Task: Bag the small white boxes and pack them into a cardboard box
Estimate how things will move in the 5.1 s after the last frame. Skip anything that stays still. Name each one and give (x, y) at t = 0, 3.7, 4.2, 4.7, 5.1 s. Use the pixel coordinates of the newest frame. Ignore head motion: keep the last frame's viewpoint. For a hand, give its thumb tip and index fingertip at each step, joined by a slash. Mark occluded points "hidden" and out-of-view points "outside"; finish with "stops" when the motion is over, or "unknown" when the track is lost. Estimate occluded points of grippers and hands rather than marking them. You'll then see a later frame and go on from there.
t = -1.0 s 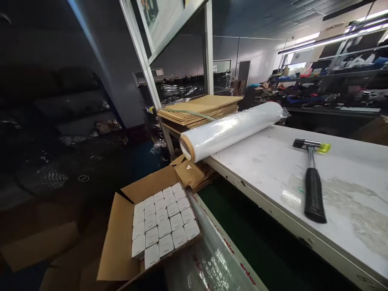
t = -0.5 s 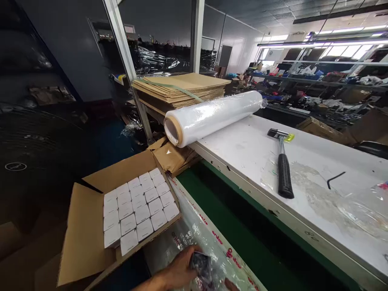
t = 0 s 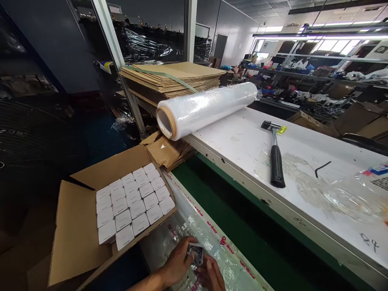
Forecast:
small white box: (195, 254) hidden (113, 236) (118, 224) (82, 250)

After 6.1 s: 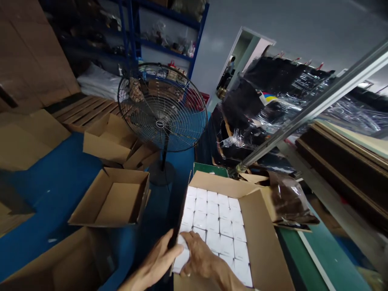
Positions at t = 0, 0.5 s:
small white box: (181, 254) (187, 248)
right hand: (186, 283)/(179, 239) (184, 270)/(185, 231)

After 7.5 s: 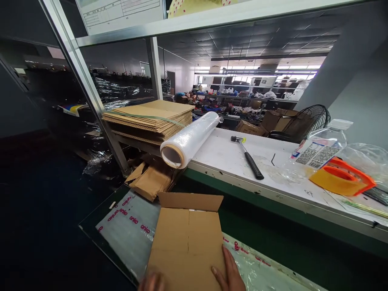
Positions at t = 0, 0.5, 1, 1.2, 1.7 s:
large cardboard box: (187, 242) (186, 247) (185, 254) (185, 249) (182, 237)
right hand: (215, 264)/(222, 248) (202, 210)/(197, 193) (195, 259)/(192, 247) (196, 253)/(191, 248) (181, 213)/(181, 208)

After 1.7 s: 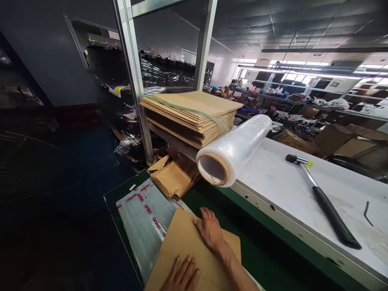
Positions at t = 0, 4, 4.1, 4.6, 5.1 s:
right hand: (196, 223)/(197, 216) (179, 272)/(180, 251) (180, 271)/(181, 250) (185, 270)/(181, 249) unknown

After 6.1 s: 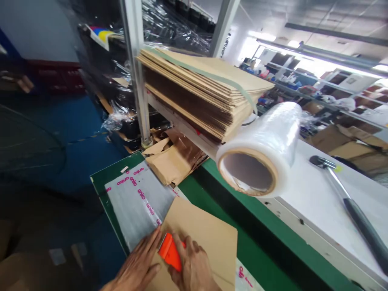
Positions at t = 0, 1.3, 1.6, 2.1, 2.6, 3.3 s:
large cardboard box: (194, 247) (192, 253) (196, 255) (191, 250) (199, 250) (214, 253)
orange tape dispenser: (172, 252) (201, 263) (217, 271) (216, 267) (219, 270) (249, 287)
left hand: (155, 265)/(160, 238) (198, 220)/(196, 201) (204, 226)/(197, 202) (235, 232)/(228, 220) (222, 232)/(227, 219) (221, 233)/(224, 217)
right hand: (177, 268)/(174, 233) (203, 280)/(200, 251) (220, 288)/(217, 262) (221, 287)/(217, 263) (224, 280)/(221, 266) outside/(245, 276)

